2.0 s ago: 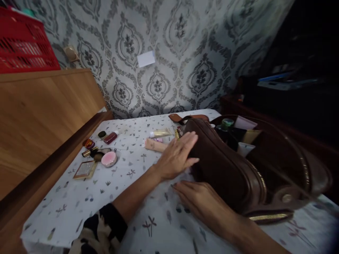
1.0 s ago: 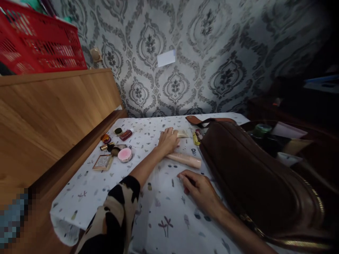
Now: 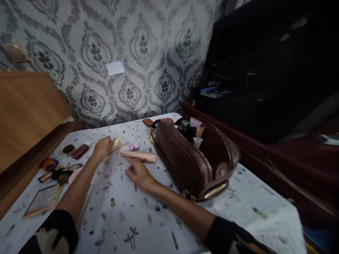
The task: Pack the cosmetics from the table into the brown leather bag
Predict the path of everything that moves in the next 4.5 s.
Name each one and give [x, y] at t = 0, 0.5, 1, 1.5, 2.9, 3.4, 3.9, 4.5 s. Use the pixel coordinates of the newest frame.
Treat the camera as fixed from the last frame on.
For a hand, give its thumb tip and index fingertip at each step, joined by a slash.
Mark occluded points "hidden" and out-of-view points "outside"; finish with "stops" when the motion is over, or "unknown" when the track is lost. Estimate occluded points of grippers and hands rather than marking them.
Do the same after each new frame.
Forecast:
cream tube with white cap: [116, 144] [120, 150] [120, 158] [121, 169] [134, 167] [133, 168] stops
left hand: [113, 141]/[111, 143] [116, 151]/[113, 152] unknown
right hand: [126, 172]/[123, 161] [130, 168]/[129, 156] [130, 166]/[129, 157] [129, 165]/[127, 161] [135, 157]/[137, 161] [133, 161]/[133, 160] [135, 160]/[134, 161] [133, 161]/[139, 166]

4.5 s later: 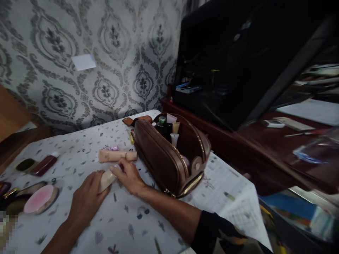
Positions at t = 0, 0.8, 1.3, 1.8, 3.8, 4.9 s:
cream tube with white cap: [108, 179] hidden hidden hidden [108, 172] [110, 166]
slim gold makeup tube: [132, 138] [132, 138] [132, 138] [132, 138] [128, 141] [102, 142]
left hand: [104, 183]/[105, 175] [153, 166]/[166, 143] [154, 169]/[176, 150] [125, 168]/[121, 147] [127, 141]/[135, 137] [101, 145]/[97, 143]

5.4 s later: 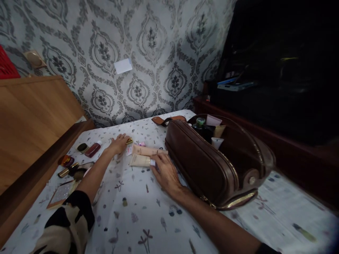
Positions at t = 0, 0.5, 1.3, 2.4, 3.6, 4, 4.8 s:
white and purple tube with pink cap: [137, 145] [136, 145] [118, 161] [122, 174] [135, 176] stops
left hand: [126, 145]/[130, 140] [130, 149]/[131, 148] [116, 165]/[116, 163] [127, 177]/[127, 172] [137, 180]/[138, 173] [131, 169]/[129, 176] [138, 185]/[141, 173]
right hand: [153, 166]/[148, 159] [153, 165]/[149, 159] [152, 166]/[150, 160] [152, 165]/[150, 160] [143, 183]/[138, 173] [143, 181]/[138, 169] [142, 169]/[141, 166]

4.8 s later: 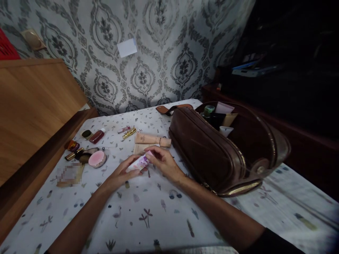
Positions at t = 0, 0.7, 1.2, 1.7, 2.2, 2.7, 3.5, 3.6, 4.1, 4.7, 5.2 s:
white and purple tube with pink cap: [139, 163] [140, 167] [142, 171] [142, 171] [140, 168] [143, 167] [144, 166] [143, 166] [159, 167] [237, 170] [287, 175]
left hand: [141, 169]/[144, 158] [145, 167]/[146, 167] [146, 170]/[143, 173] [146, 170]/[144, 171] [146, 168]/[145, 168] [145, 170]/[146, 167] [143, 171]/[145, 163] [142, 171]/[144, 162] [159, 171]/[157, 163] [243, 176]/[234, 168] [224, 171]/[243, 171]
right hand: [145, 155]/[144, 152] [145, 153]/[150, 163] [144, 157]/[147, 157] [144, 155]/[153, 160] [146, 154]/[152, 163] [147, 150]/[153, 162] [147, 154]/[153, 161] [146, 154]/[152, 161] [169, 162]/[170, 160] [282, 149]/[255, 156] outside/[313, 157]

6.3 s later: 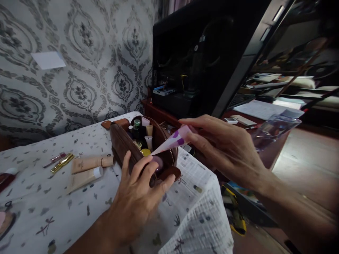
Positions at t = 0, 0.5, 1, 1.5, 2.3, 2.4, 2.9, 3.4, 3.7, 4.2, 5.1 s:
white and purple tube with pink cap: [173, 141] [166, 159] [163, 160] [163, 158] [164, 155] [164, 155] [165, 155] [165, 158] stops
slim gold makeup tube: [63, 163] [63, 163] [63, 163] [63, 163] [63, 163] [63, 163] [63, 163] [63, 163] [62, 165] [61, 169] [66, 181]
left hand: [159, 186]/[174, 175] [160, 186]/[173, 177] [160, 186]/[172, 175] [149, 187]/[162, 175] [147, 186]/[162, 176] [147, 187]/[161, 176] [147, 187]/[161, 176] [121, 180]/[126, 161] [69, 158]/[65, 149] [50, 175]/[54, 173] [60, 183]/[65, 178]
right hand: [185, 133]/[177, 124] [166, 155]/[161, 157] [163, 163]/[154, 155] [163, 157]/[158, 155] [163, 152]/[158, 152] [164, 151]/[159, 152] [162, 152]/[157, 149] [136, 193]/[141, 199] [93, 225]/[101, 231] [78, 198]/[73, 203] [77, 182]/[69, 181]

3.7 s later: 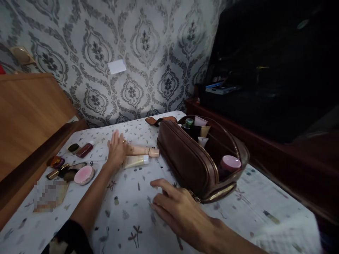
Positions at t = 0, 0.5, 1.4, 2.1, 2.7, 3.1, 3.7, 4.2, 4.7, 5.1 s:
slim gold makeup tube: [120, 147] [119, 150] [123, 160] [121, 193] [129, 172] [128, 167] [128, 161] [132, 163] stops
left hand: [127, 142]/[124, 135] [113, 153]/[115, 152] [121, 160]/[122, 157] [116, 200]/[117, 189] [125, 164]/[123, 170] [119, 161]/[123, 171] [130, 170]/[127, 165] [131, 172]/[129, 168] stops
right hand: [154, 201]/[157, 209] [133, 176]/[130, 178] [132, 163]/[126, 160] [116, 198]/[117, 188] [121, 176]/[126, 173] [126, 172]/[129, 170] [130, 161]/[132, 157] [133, 157]/[134, 155] [132, 158]/[137, 157] [132, 157]/[132, 157]

